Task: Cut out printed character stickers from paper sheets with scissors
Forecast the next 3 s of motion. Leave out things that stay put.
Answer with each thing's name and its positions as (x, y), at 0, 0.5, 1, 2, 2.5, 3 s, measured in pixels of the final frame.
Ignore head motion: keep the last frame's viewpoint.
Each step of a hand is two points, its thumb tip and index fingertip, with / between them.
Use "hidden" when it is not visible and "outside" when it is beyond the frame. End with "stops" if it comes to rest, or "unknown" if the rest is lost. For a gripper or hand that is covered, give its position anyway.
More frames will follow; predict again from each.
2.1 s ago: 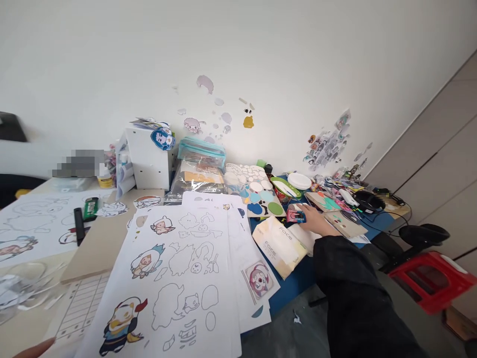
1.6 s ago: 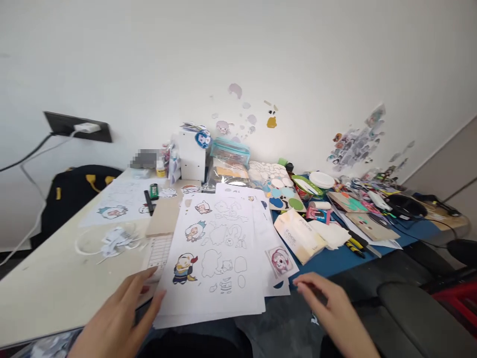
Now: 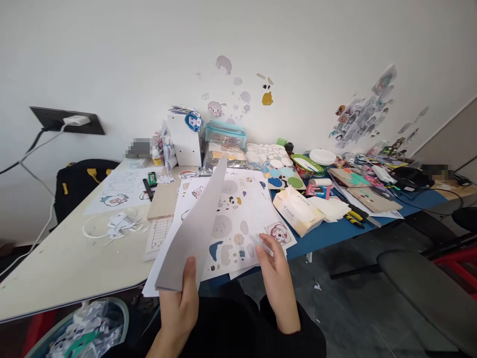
thick stack of printed character sheets: (194, 227) (167, 229) (182, 229) (198, 232) (195, 228) (193, 223)
left hand: (190, 255)/(185, 240) (161, 256)/(138, 249) (176, 252)/(167, 245) (193, 237)/(203, 239) (185, 240)/(194, 244) (190, 237)/(199, 235)
right hand: (260, 244)/(258, 236) (250, 249)/(249, 244) (223, 263)/(214, 247) (207, 248)/(219, 229) (189, 267)/(209, 228) (184, 265)/(199, 230)

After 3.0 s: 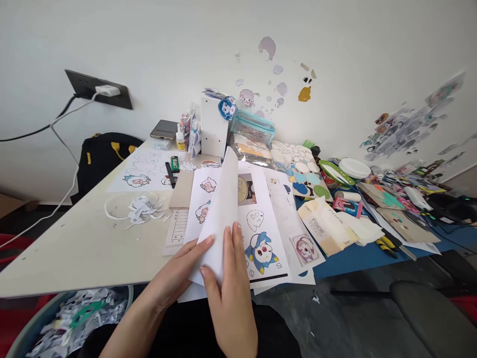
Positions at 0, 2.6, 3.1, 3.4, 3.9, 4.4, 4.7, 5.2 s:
thick stack of printed character sheets: (218, 221) hidden (196, 233) (202, 223) (194, 232) (189, 231) (188, 233) (188, 236)
thin stack of sheets with blue and yellow prints: (288, 219) (288, 219) (288, 219) (288, 219) (271, 227) (267, 224) (276, 218) (266, 217)
sheet with blue cartoon character print: (258, 227) hidden (248, 233) hidden hidden hidden hidden hidden

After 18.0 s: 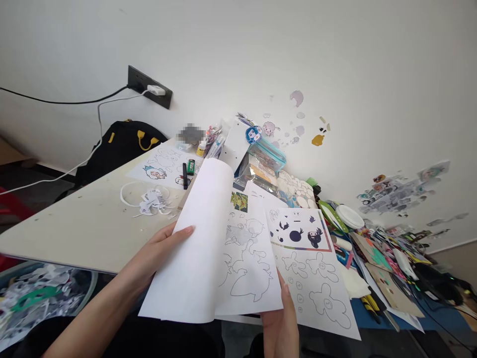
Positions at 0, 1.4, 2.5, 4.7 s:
left hand: (199, 226)/(200, 223) (192, 223)/(189, 217) (197, 228)/(197, 220) unknown
right hand: (287, 279)/(278, 266) (267, 291)/(280, 270) (272, 280)/(262, 258) unknown

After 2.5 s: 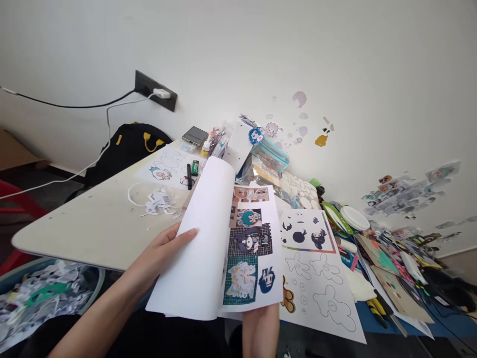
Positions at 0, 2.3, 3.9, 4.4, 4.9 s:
thick stack of printed character sheets: (200, 242) hidden hidden (197, 234) (195, 252)

